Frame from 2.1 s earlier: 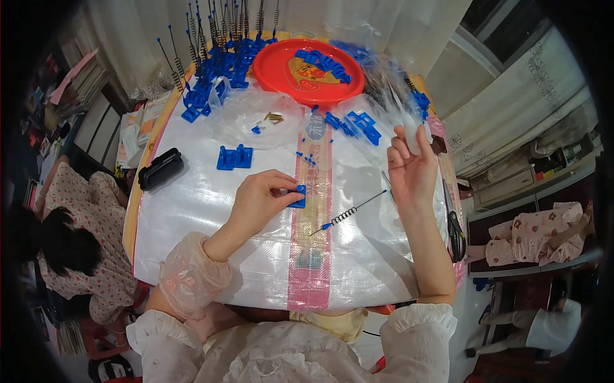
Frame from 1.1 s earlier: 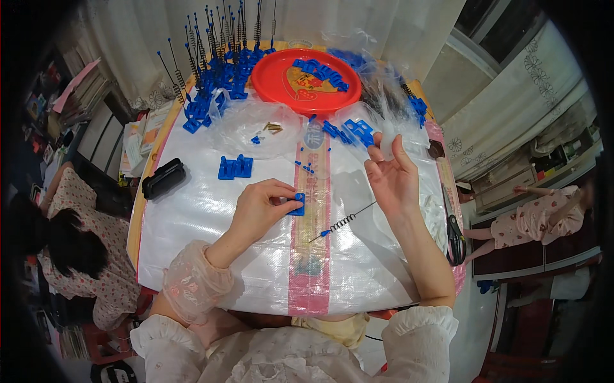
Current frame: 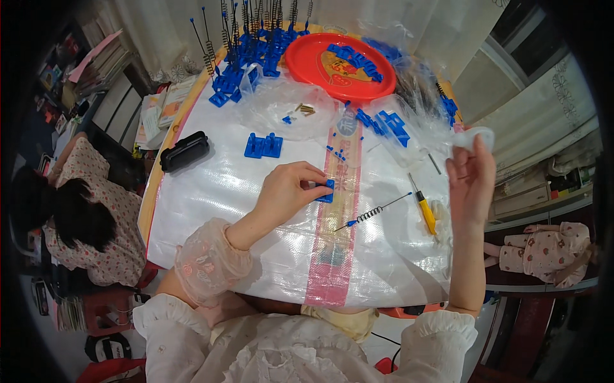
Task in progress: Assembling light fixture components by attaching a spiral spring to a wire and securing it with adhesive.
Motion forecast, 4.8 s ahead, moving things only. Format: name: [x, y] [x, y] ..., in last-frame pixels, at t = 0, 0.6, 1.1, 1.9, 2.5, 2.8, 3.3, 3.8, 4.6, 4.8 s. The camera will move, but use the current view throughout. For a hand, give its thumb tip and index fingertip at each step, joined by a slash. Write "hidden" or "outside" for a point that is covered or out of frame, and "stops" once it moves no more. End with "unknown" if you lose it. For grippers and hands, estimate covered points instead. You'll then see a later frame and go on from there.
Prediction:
translucent glue bottle with long nozzle: [472, 139] [426, 164] [424, 167] [423, 166] [420, 167] [419, 167] [430, 164] [388, 205] [360, 214] [355, 210]
left hand: [326, 191]/[325, 181] [326, 191]/[326, 182] [326, 191]/[326, 181] [326, 191]/[326, 181] [327, 192]/[326, 181] [327, 192]/[325, 181] [327, 192]/[326, 182] [329, 177]/[333, 169] [377, 204]/[377, 207] [371, 208]/[371, 208]
right hand: [480, 138]/[466, 129] [425, 162]/[418, 154] [422, 166]/[416, 157] [425, 165]/[418, 159] [421, 163]/[414, 158] [419, 163]/[414, 157] [430, 164]/[425, 156] [395, 219]/[383, 207] [474, 238]/[476, 229] [476, 256]/[481, 248]

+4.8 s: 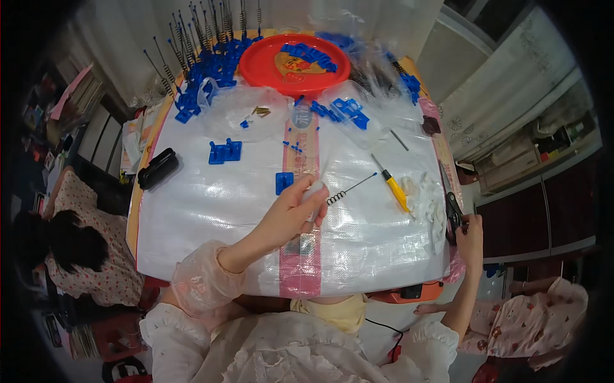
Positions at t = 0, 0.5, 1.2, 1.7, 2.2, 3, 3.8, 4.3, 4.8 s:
translucent glue bottle with long nozzle: [312, 197] [311, 198] [301, 209] [291, 211] [293, 213] hidden [292, 213] stops
black-handled scissors: [453, 208] [457, 205] [444, 165] [387, 162] [389, 161] [392, 159] [389, 161] stops
left hand: [326, 193]/[329, 193] [325, 198]/[327, 205] [310, 189]/[322, 203] [299, 180]/[310, 197] [304, 184]/[314, 201] unknown
right hand: [462, 227]/[465, 219] [461, 228]/[467, 219] [433, 181]/[451, 169] [404, 183]/[411, 167] [405, 181]/[413, 167] [411, 180]/[419, 168] [407, 183]/[414, 168] [404, 186]/[409, 170] [404, 187]/[410, 170]

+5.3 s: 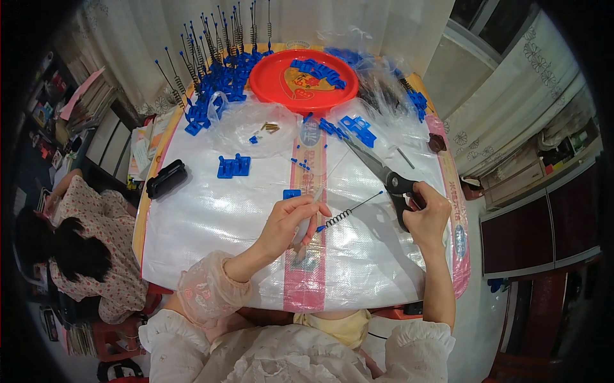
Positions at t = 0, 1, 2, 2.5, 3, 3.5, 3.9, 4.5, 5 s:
right hand: [410, 204]/[415, 191] [402, 201]/[415, 194] [407, 208]/[413, 199] [404, 204]/[413, 199] [387, 205]/[404, 207] [401, 199]/[416, 197] [412, 206]/[417, 198] stops

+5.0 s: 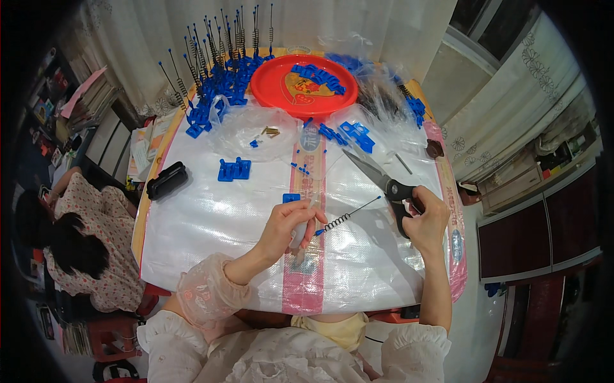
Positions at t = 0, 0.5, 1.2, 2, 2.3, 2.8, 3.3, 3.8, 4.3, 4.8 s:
right hand: [410, 212]/[415, 200] [408, 213]/[413, 200] [390, 210]/[405, 211] [405, 208]/[413, 202] [406, 213]/[411, 203] [402, 214]/[407, 201] [404, 212]/[411, 199] [404, 212]/[412, 200] stops

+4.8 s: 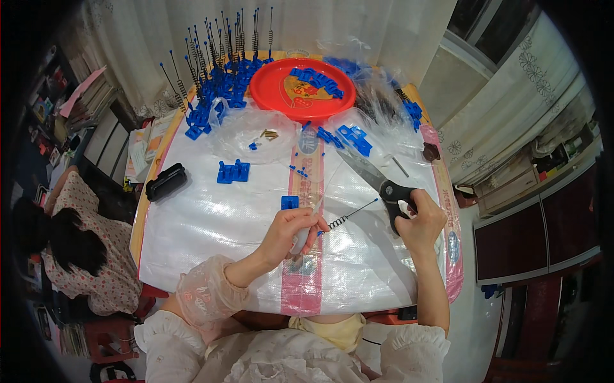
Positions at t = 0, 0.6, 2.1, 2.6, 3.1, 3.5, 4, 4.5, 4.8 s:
black-handled scissors: [389, 191] [386, 192] [387, 192] [385, 193] [387, 192] [411, 182] [453, 216] [448, 222] [446, 223]
left hand: [313, 216]/[325, 229] [313, 217]/[326, 228] [315, 218]/[327, 231] [314, 217]/[326, 230] [314, 216]/[326, 229] [313, 215]/[326, 228] [313, 213]/[326, 228] [310, 213]/[313, 215] [314, 214]/[308, 218]
right hand: [405, 213]/[412, 202] [401, 214]/[408, 203] [402, 215]/[409, 203] [400, 216]/[406, 204] [401, 216]/[407, 206] [422, 207]/[429, 201] [455, 232]/[464, 230] [449, 237]/[459, 236] [448, 239]/[457, 236]

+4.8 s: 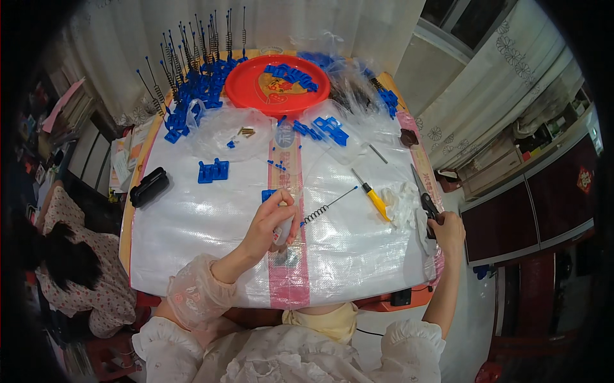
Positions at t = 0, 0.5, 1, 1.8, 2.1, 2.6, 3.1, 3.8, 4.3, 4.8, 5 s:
translucent glue bottle with long nozzle: [283, 228] [284, 221] [293, 212] [366, 159] [362, 162] [355, 170] [356, 175] stops
left hand: [293, 205]/[288, 210] [288, 193]/[288, 202] [292, 194]/[298, 198] [268, 203]/[266, 190] [271, 201]/[273, 194] [272, 200]/[274, 195] [273, 201]/[274, 196] stops
right hand: [432, 221]/[441, 218] [339, 209]/[330, 209] [303, 201]/[283, 205] [380, 161]/[376, 175] [376, 164]/[372, 177] [366, 167]/[357, 176] [362, 169]/[360, 178] [361, 170]/[357, 179] [359, 171]/[354, 176] stops

